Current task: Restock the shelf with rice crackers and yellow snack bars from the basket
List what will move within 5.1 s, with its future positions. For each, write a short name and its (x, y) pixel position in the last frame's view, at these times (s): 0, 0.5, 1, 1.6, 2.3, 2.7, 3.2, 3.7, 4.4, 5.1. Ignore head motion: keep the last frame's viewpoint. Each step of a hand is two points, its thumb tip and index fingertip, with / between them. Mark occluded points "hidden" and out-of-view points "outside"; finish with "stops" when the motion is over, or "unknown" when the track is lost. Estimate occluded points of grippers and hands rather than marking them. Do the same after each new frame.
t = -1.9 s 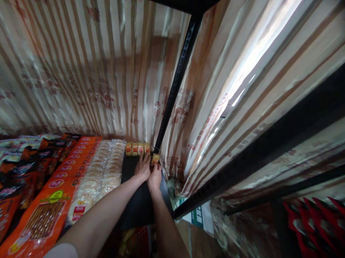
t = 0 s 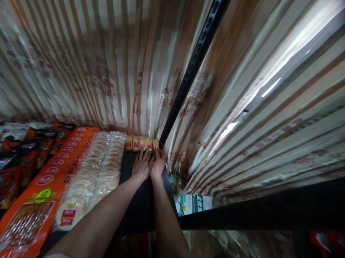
left hand: (151, 162)/(152, 154) (150, 162)/(151, 153) (150, 161)/(150, 154) (148, 160)/(146, 151) (156, 167)/(156, 158) (149, 187)/(151, 175) outside/(134, 238) outside unknown
right hand: (155, 157)/(155, 149) (156, 156)/(155, 149) (155, 157)/(154, 149) (155, 158)/(153, 148) (160, 168)/(155, 161) (154, 189)/(149, 180) unknown

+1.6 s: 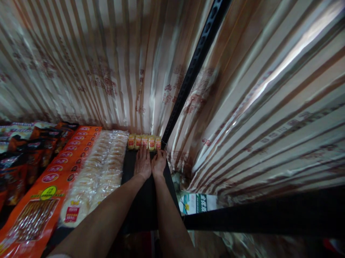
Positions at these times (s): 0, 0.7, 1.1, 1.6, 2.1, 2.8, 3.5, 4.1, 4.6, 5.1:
left hand: (151, 159)/(148, 150) (158, 166)/(158, 157) (151, 186)/(154, 174) outside/(137, 237) outside unknown
right hand: (158, 157)/(156, 147) (163, 167)/(158, 160) (157, 188)/(151, 179) unknown

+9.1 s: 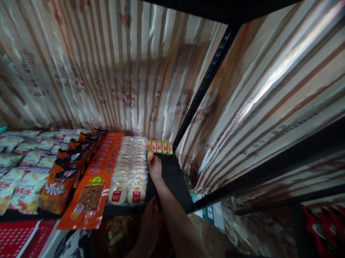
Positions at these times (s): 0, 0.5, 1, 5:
yellow snack bar with red label: (150, 156) (150, 152) (149, 148) (148, 152)

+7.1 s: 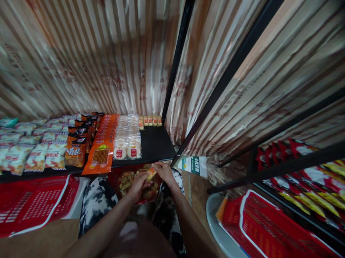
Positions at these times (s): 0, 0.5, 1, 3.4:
yellow snack bar with red label: (151, 173) (152, 168) (156, 157) hidden
left hand: (148, 174)/(148, 173) (151, 165)/(149, 164) (154, 154)/(155, 153) unknown
right hand: (153, 164)/(153, 167) (159, 166)/(158, 166) (157, 163)/(157, 156) unknown

